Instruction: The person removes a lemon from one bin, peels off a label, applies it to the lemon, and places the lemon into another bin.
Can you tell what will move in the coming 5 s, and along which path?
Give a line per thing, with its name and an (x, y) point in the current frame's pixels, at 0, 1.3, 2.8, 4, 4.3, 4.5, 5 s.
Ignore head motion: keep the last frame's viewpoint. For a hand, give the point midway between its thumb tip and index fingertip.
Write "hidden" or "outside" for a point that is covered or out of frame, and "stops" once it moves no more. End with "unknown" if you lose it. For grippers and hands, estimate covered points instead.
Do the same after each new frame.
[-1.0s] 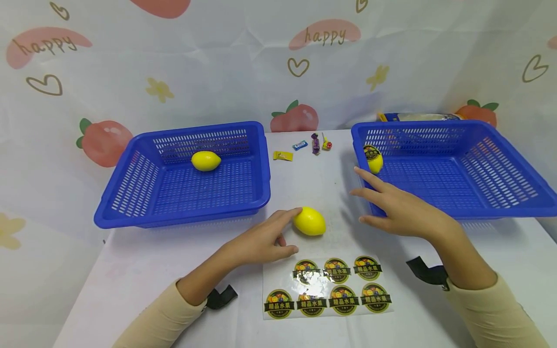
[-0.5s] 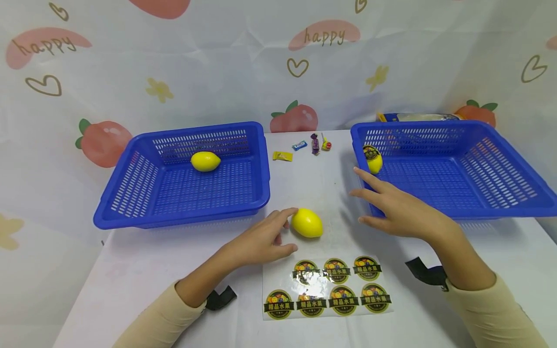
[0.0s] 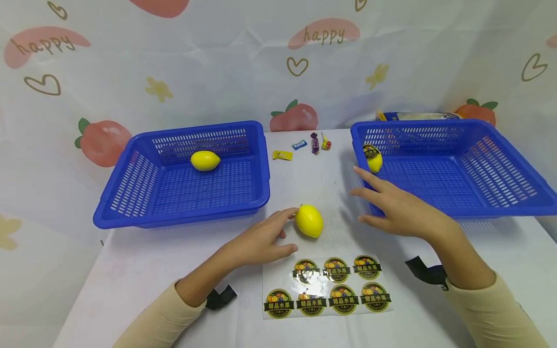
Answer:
round black and gold fruit sticker: (306, 272) (306, 272) (308, 253) (307, 216) stops
left hand: (295, 230) (299, 279) (299, 255) (301, 213) stops
right hand: (354, 209) (329, 275) (326, 273) (301, 224) stops

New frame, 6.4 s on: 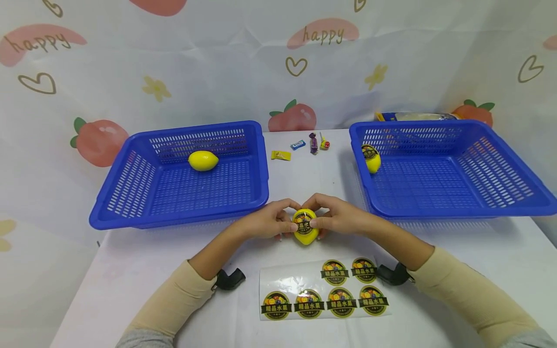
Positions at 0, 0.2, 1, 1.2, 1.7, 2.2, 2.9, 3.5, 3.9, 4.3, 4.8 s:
yellow lemon: (305, 227) (305, 227) (306, 227) (308, 227) (311, 229) (313, 229) (315, 226) (340, 185) (376, 145) (396, 137) (392, 151)
round black and gold fruit sticker: (304, 223) (304, 223) (302, 225) (304, 225) (309, 226) (313, 226) (316, 223) (344, 181) (380, 140) (398, 133) (392, 147)
left hand: (298, 221) (298, 221) (295, 223) (294, 225) (296, 230) (279, 208) (264, 203) stops
right hand: (302, 219) (303, 219) (304, 230) (301, 231) (302, 235) (305, 234) (307, 231) (331, 190) (367, 149) (390, 140) (389, 154)

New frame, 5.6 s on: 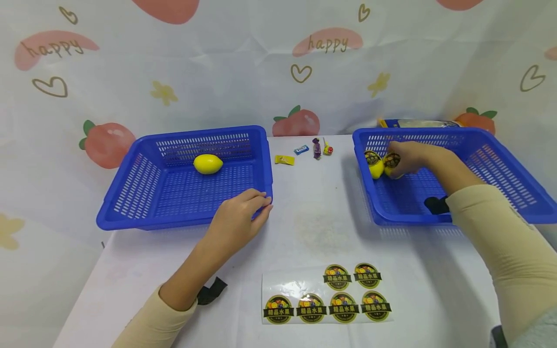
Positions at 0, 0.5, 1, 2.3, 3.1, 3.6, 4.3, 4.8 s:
left hand: (268, 207) (268, 207) (268, 207) (268, 207) (265, 203) (225, 134) (209, 160) (204, 173)
right hand: (388, 166) (393, 164) (395, 165) (388, 162) (363, 201) (363, 208) stops

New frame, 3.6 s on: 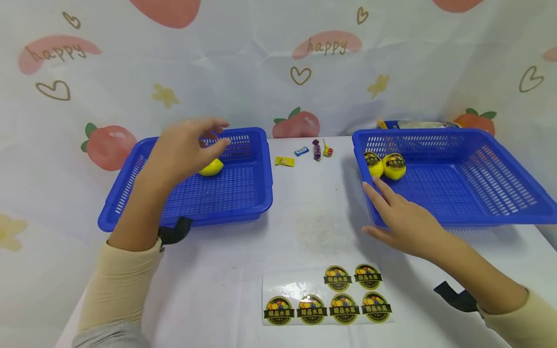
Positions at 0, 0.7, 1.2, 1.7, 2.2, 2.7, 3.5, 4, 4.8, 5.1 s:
yellow lemon: (210, 167) (208, 167) (204, 175) (203, 177) (208, 167) (232, 156) (282, 182) (304, 223) (310, 228) (309, 229)
left hand: (225, 136) (210, 162) (205, 174) (201, 174) (214, 165) (239, 155) (288, 185) (313, 226) stops

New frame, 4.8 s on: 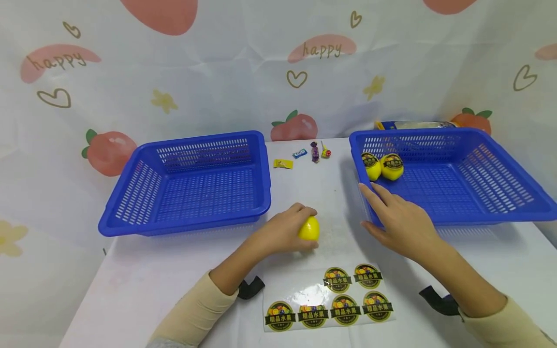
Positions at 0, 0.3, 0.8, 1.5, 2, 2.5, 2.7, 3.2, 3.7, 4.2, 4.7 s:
round black and gold fruit sticker: (338, 279) (338, 279) (338, 279) (338, 279) (338, 279) (331, 278) (331, 279) (315, 233) (308, 222) stops
left hand: (316, 231) (313, 230) (294, 254) (311, 292) (311, 284) (322, 282) (322, 279) (308, 236) (303, 222) stops
right hand: (361, 207) (361, 206) (355, 215) (339, 282) (338, 281) (336, 280) (337, 281) (338, 279) (318, 232) (310, 223) (309, 223)

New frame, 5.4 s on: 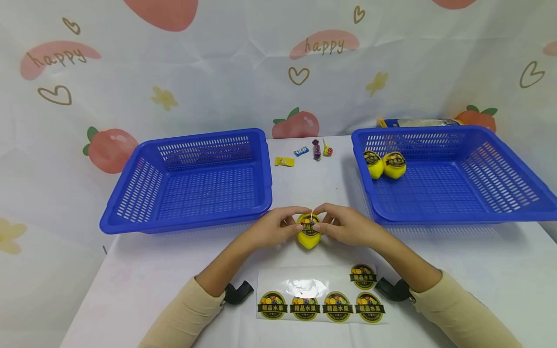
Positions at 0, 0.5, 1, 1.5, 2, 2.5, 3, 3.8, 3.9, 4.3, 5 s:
yellow lemon: (309, 232) (309, 232) (309, 232) (310, 233) (308, 232) (310, 229) (319, 229) (321, 228) (324, 223) (368, 178) (437, 140)
round black and gold fruit sticker: (309, 225) (311, 225) (311, 226) (311, 227) (309, 227) (312, 222) (328, 221) (331, 222) (334, 217) (384, 172) (447, 130)
left hand: (305, 221) (305, 222) (305, 222) (307, 227) (305, 225) (301, 225) (289, 215) (271, 196) stops
right hand: (312, 223) (312, 224) (313, 223) (312, 224) (313, 223) (317, 220) (315, 219) (314, 230) (317, 226) (360, 180) (430, 135)

